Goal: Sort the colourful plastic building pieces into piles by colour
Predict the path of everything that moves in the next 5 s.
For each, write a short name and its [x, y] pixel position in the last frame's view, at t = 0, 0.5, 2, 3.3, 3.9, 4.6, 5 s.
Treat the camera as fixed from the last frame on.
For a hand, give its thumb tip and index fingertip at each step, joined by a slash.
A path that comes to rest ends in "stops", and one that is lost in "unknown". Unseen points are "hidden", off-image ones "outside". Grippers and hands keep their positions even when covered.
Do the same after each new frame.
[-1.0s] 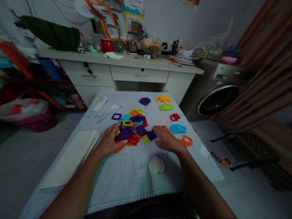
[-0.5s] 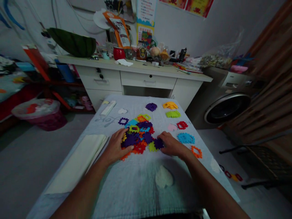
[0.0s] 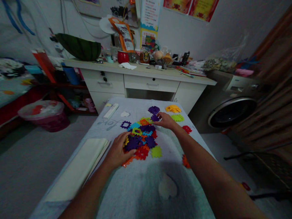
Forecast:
purple solid building piece: [156, 118] [152, 110] hidden hidden hidden hidden hidden
purple square frame piece: [126, 125] [126, 125] [150, 105] hidden hidden hidden hidden
purple building piece: hidden hidden hidden [151, 129] [150, 123] [154, 111] hidden
left hand: [134, 149]/[131, 134] [133, 147]/[130, 132] [130, 140]/[129, 135] [135, 153]/[133, 135] [135, 148]/[132, 134] [133, 145]/[130, 134] [133, 146]/[130, 134]
right hand: [154, 123]/[157, 117] [151, 114]/[154, 108] [155, 106]/[153, 105] [150, 133]/[148, 131] [154, 123]/[154, 125] [157, 115]/[158, 112] [151, 120]/[149, 117]

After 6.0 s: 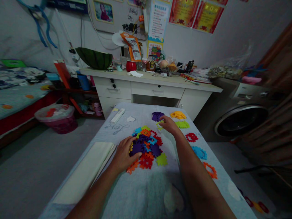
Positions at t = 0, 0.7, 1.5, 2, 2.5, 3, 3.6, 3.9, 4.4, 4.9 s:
lime green frame piece: [161, 126] [178, 125] hidden hidden hidden hidden hidden hidden hidden hidden
orange building piece: [146, 133] [146, 133] [146, 133] [146, 133] [149, 139] [157, 134] [187, 133] [206, 157] [215, 175] [215, 176]
right hand: [161, 124]/[159, 121] [181, 124]/[177, 121] [153, 133]/[150, 130] [152, 139]/[148, 137] [150, 140]/[147, 132] [154, 132]/[154, 126] [183, 132]/[184, 128] [201, 151]/[198, 149] [216, 177]/[209, 171] [203, 170]/[199, 164]

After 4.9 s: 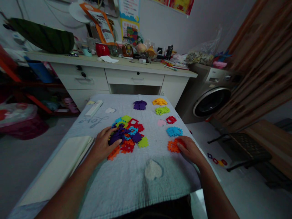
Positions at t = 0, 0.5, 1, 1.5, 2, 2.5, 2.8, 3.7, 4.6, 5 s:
light blue building piece: [133, 130] [133, 130] [133, 130] [139, 128] [179, 127] [177, 128] hidden hidden hidden hidden
purple solid building piece: [137, 137] [137, 137] [137, 137] [137, 137] [137, 137] [137, 137] [137, 137] [139, 133] [138, 116] [135, 107]
left hand: [120, 139]/[117, 130] [120, 139]/[117, 130] [120, 140]/[118, 130] [120, 141]/[117, 131] [119, 140]/[116, 131] [119, 141]/[117, 131] [121, 143]/[117, 131] [122, 145]/[118, 130] [116, 137]/[114, 129] [116, 137]/[114, 129]
right hand: [178, 144]/[176, 140] [179, 146]/[177, 143] [139, 139]/[138, 132] [139, 132]/[141, 127] [179, 128]/[181, 126] [178, 126]/[178, 124] [152, 131]/[150, 127] [139, 138]/[139, 131] [138, 120]/[139, 116] [137, 111]/[135, 108]

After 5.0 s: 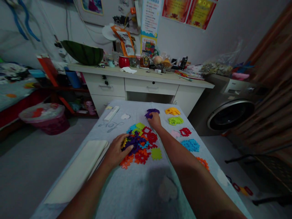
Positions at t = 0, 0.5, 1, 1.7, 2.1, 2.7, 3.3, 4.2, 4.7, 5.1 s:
red square frame piece: [146, 130] [146, 130] [146, 131] [150, 129] [154, 125] [183, 130] hidden hidden hidden hidden
red solid building piece: [152, 137] [152, 137] [152, 137] [152, 137] [152, 137] [152, 137] [153, 137] [181, 130] hidden hidden
left hand: [131, 145]/[129, 136] [130, 145]/[128, 136] [131, 149]/[129, 138] [131, 149]/[129, 139] [131, 149]/[129, 139] [131, 148]/[129, 139] [132, 148]/[129, 139] [132, 148]/[129, 139] [132, 151]/[129, 139] [135, 158]/[132, 139]
right hand: [150, 119]/[149, 116] [150, 123]/[148, 119] [147, 136]/[147, 131] [150, 134]/[149, 132] [159, 125]/[156, 125] [188, 129]/[186, 130] [154, 142]/[155, 134] [183, 133]/[183, 130] [159, 141]/[157, 135] [158, 143]/[152, 133]

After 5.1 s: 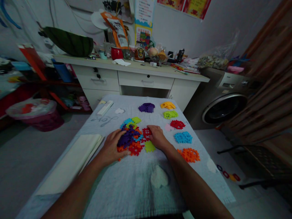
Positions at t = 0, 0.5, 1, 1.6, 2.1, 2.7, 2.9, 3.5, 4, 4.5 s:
red perforated building piece: [146, 132] [168, 124] [171, 125] hidden hidden hidden hidden hidden hidden hidden
red notched building piece: [146, 139] [146, 139] [146, 139] [146, 137] [153, 131] [171, 124] [170, 125] hidden hidden hidden
lime green solid square piece: [150, 147] [150, 147] [150, 147] [150, 147] [150, 147] [150, 147] [150, 147] [153, 141] [175, 112] hidden
left hand: [129, 151]/[126, 132] [128, 149]/[125, 133] [127, 148]/[125, 132] [126, 145]/[124, 133] stops
right hand: [152, 136]/[147, 127] [169, 127]/[169, 124] [169, 127]/[168, 123] [150, 140]/[146, 135] [157, 133]/[154, 127] [173, 126]/[173, 123] [168, 129]/[167, 125] [155, 146]/[152, 137] [175, 115]/[176, 110] [166, 113]/[165, 109]

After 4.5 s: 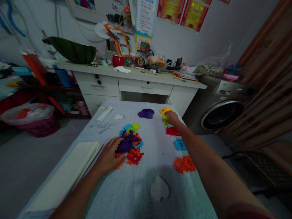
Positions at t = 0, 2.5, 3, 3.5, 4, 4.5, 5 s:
lime green frame piece: [131, 130] [131, 130] [131, 130] [131, 130] [131, 130] [132, 130] [140, 128]
left hand: [125, 152]/[124, 140] [126, 160]/[125, 141] [126, 160]/[125, 140] [126, 160]/[125, 140] [126, 159]/[126, 140] stops
right hand: [165, 119]/[165, 114] [176, 120]/[175, 118] [166, 133]/[168, 129] [167, 131]/[166, 127] [160, 133]/[160, 128] [135, 132]/[134, 129] [144, 126]/[145, 124]

